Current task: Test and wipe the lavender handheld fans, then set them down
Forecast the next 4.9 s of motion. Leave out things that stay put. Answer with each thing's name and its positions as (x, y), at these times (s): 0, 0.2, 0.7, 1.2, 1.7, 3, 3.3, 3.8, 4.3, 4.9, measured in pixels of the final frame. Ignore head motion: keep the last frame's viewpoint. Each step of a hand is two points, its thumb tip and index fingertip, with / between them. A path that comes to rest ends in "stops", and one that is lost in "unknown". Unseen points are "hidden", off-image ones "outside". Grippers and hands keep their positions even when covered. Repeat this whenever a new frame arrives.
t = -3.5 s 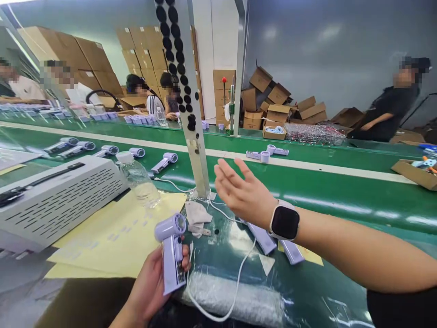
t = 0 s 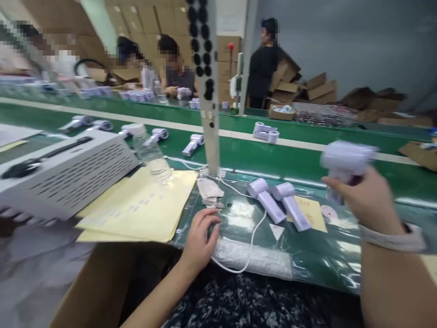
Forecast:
lavender handheld fan: (345, 169) (362, 212) (424, 232) hidden hidden hidden hidden hidden hidden hidden
lavender handheld fan: (266, 199) (266, 199) (265, 197) (172, 226) (139, 230) (151, 236) (142, 244) (146, 250) (169, 223) (184, 234)
lavender handheld fan: (291, 204) (291, 204) (281, 192) (192, 219) (155, 219) (166, 226) (157, 229) (158, 236) (221, 221) (239, 221)
white charging cable: (253, 239) (253, 239) (253, 239) (253, 239) (263, 231) (253, 241) (256, 238) (257, 238) (265, 215) (265, 215)
left hand: (220, 227)/(223, 227) (222, 225)/(224, 225) (223, 224)/(225, 222) (175, 223)/(202, 219) (165, 237)/(169, 219) (130, 226)/(179, 231) (120, 239)/(175, 238) (129, 249)/(183, 235) (176, 231)/(192, 214) (207, 246)/(205, 220)
right hand: (329, 186)/(336, 187) (359, 217)/(363, 215) (268, 214)/(274, 206) (206, 241)/(205, 223) (215, 244)/(213, 241) (200, 278)/(207, 295) (207, 259)/(215, 278) (214, 251)/(217, 269) (217, 243)/(220, 216) (239, 234)/(238, 222)

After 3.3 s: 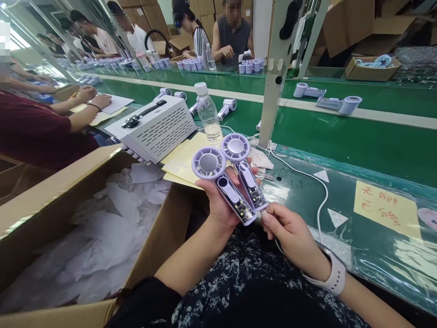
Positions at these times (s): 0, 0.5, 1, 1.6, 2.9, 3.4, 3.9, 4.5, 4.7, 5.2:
lavender handheld fan: (221, 181) (226, 186) (237, 171) (252, 182) (250, 182) (245, 180) (259, 191) (273, 196) (265, 192) (260, 193)
lavender handheld fan: (242, 167) (247, 172) (296, 177) (315, 183) (305, 187) (308, 186) (309, 194) (309, 197) (310, 201) (312, 201)
white charging cable: (320, 210) (320, 210) (334, 189) stops
left hand: (200, 175)/(236, 188) (207, 184)/(243, 186) (240, 181)/(249, 171) (268, 201)/(262, 179) (258, 190)/(254, 185) (257, 189)/(253, 181) (257, 187)/(260, 184) (268, 198)/(266, 189) (263, 190)/(266, 194) (280, 210)/(271, 190)
right hand: (262, 213)/(267, 231) (270, 208)/(268, 224) (277, 202)/(277, 179) (301, 200)/(299, 189) (301, 194)/(292, 187) (312, 192)/(295, 185) (325, 182)/(296, 191) (320, 194)/(300, 196) (318, 192)/(304, 197) (319, 195)/(304, 195)

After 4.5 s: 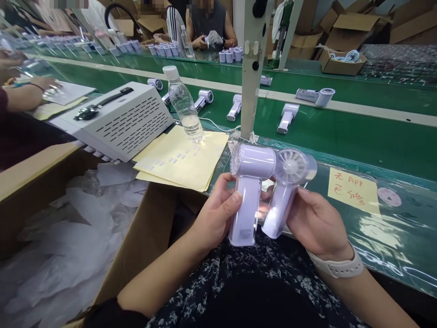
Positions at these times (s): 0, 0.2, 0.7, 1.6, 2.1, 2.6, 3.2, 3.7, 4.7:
lavender handheld fan: (249, 189) (240, 185) (234, 186) (254, 188) (239, 189) (214, 190) (228, 192) (223, 186) (215, 183)
lavender handheld fan: (287, 187) (288, 191) (289, 191) (289, 190) (305, 238) (358, 206) (254, 191) (249, 183) (235, 177)
left hand: (244, 191)/(245, 182) (240, 183)/(245, 186) (257, 202)/(251, 182) (252, 197)/(248, 184) unknown
right hand: (297, 183)/(278, 186) (295, 181)/(282, 187) (296, 184)/(282, 185) (298, 183)/(283, 164) (287, 232)/(288, 194) (332, 205)/(326, 166) (275, 180)/(275, 173) (264, 209)/(271, 222) unknown

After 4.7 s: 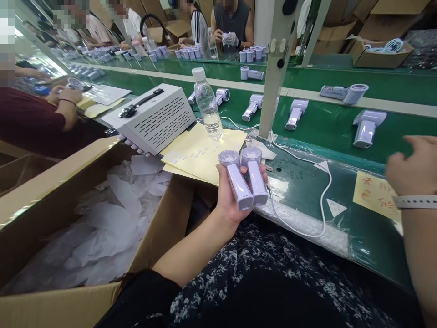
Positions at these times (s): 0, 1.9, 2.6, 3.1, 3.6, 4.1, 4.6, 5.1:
lavender handheld fan: (296, 113) (304, 119) (244, 162) (237, 161) (239, 161) (232, 160) (238, 164) (233, 164)
lavender handheld fan: (367, 127) (326, 113) (266, 159) (265, 154) (262, 155) (265, 154) (268, 157) (257, 159)
white charging cable: (323, 200) (323, 200) (323, 200) (327, 194) (327, 192) (328, 198) (328, 198) (332, 191)
left hand: (217, 162)/(244, 175) (271, 192)/(277, 193) (239, 159)/(253, 163) (226, 155)/(249, 159) (229, 154)/(248, 158) (224, 153)/(237, 151) (230, 156)/(242, 155) (212, 159)/(239, 161)

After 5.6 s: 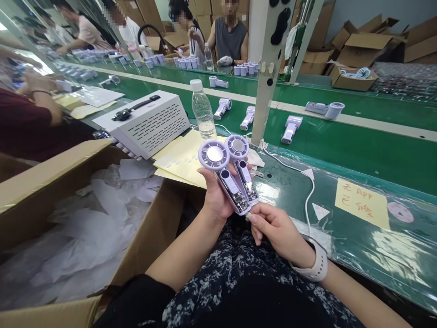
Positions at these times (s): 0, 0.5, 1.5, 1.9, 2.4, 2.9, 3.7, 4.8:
lavender handheld fan: (222, 173) (224, 174) (205, 171) (214, 176) (231, 172) (234, 182) (227, 194) (253, 184)
lavender handheld fan: (242, 165) (242, 164) (222, 163) (231, 170) (250, 164) (251, 169) (283, 175) (289, 187)
white charging cable: (308, 200) (304, 204) (306, 203) (311, 192) stops
white wiping cloth: (255, 159) (255, 159) (255, 159) (249, 158) (227, 194) (229, 189) (253, 158) (253, 158)
left hand: (198, 163)/(235, 177) (199, 167)/(236, 178) (182, 165)/(219, 175) (193, 169)/(226, 182) (222, 158)/(251, 171) (220, 164)/(247, 176) (223, 193)/(233, 180) (266, 203)/(262, 184)
right hand: (248, 214)/(250, 224) (248, 214)/(249, 226) (257, 208)/(260, 220) (256, 151)/(252, 154) (234, 192)/(231, 200) (239, 194)/(234, 203) (253, 210)/(251, 190) (283, 204)/(279, 197)

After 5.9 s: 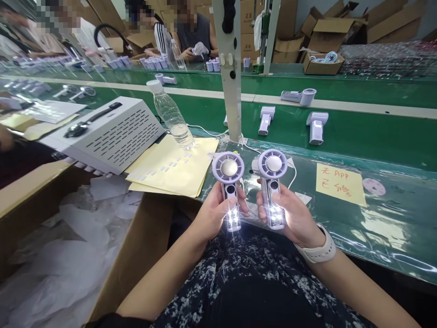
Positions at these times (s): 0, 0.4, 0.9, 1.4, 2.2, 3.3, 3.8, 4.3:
lavender handheld fan: (229, 187) (236, 190) (235, 189) (239, 189) (248, 194) hidden hidden (258, 199)
lavender handheld fan: (272, 184) (272, 189) (273, 190) (280, 190) (280, 191) hidden hidden hidden
left hand: (242, 197)/(238, 189) (229, 185)/(232, 181) (243, 203)/(244, 180) (239, 195)/(244, 182) (244, 202)/(244, 181) unknown
right hand: (269, 192)/(264, 189) (281, 182)/(263, 186) (281, 181)/(268, 189) (290, 182)/(269, 186) (280, 183)/(275, 174) unknown

